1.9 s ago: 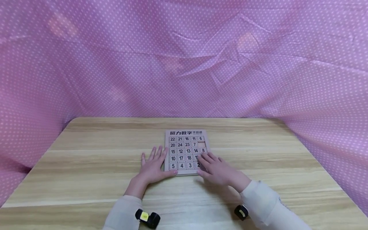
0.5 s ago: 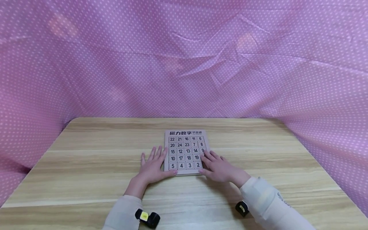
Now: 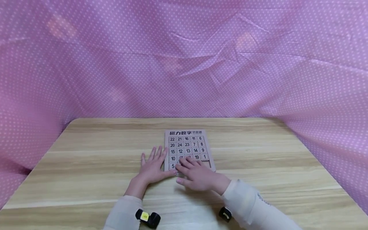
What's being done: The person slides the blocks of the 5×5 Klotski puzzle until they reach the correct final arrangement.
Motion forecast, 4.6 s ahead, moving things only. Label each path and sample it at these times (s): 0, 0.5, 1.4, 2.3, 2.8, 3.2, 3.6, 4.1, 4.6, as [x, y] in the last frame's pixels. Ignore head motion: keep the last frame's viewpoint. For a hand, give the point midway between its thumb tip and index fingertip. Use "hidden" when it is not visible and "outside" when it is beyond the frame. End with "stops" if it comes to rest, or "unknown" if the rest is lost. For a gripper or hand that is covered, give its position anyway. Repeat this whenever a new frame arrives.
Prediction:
number tile 5: [173, 166] [176, 166] [181, 165] hidden hidden hidden [181, 166] stops

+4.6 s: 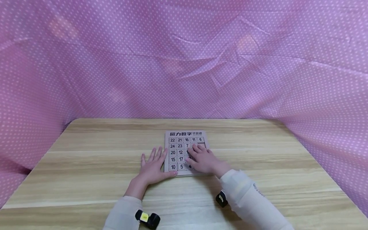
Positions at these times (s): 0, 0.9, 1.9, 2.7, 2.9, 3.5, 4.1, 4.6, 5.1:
number tile 2: hidden [207, 165] [208, 161] [205, 158] stops
number tile 10: [173, 167] [173, 167] [173, 167] [171, 167] [174, 167] [182, 168] hidden hidden hidden

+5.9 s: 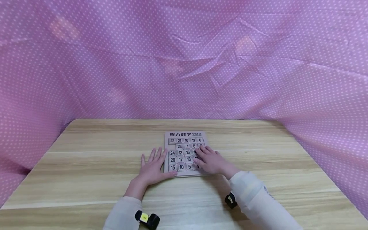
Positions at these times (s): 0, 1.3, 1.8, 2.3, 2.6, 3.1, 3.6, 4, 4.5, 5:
number tile 15: [173, 167] [173, 167] [173, 167] [173, 167] [173, 167] [173, 167] [173, 168] [175, 168] [179, 167] [182, 167]

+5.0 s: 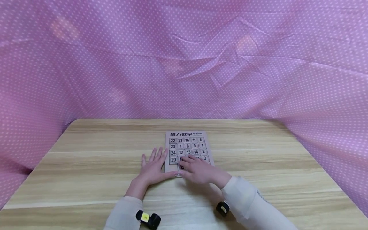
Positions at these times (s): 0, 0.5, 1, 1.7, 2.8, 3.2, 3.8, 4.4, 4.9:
number tile 11: [194, 140] [194, 140] [194, 140] [194, 140] [194, 140] [191, 140] [187, 140] stops
number tile 16: [187, 140] [187, 140] [187, 140] [187, 140] [187, 140] [184, 140] [180, 141] stops
number tile 20: [174, 160] [174, 160] [174, 160] [174, 167] stops
right hand: [175, 166] [167, 148] unknown

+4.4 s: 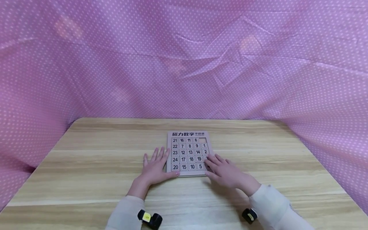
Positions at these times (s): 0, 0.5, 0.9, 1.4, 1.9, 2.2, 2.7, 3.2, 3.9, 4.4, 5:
number tile 20: [175, 167] [175, 167] [175, 167] [175, 167] [175, 167] [175, 167] [179, 167] [184, 167] stops

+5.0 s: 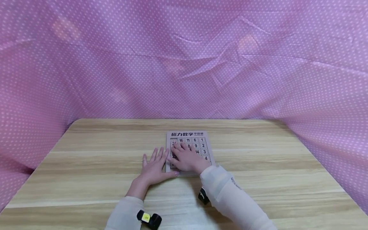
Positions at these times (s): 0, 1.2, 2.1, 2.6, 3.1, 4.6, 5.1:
number tile 5: [205, 165] [205, 165] [205, 165] [205, 165] hidden [205, 158] [206, 158]
number tile 6: [195, 140] [195, 140] [189, 140] stops
number tile 16: [181, 140] [181, 140] [175, 141] stops

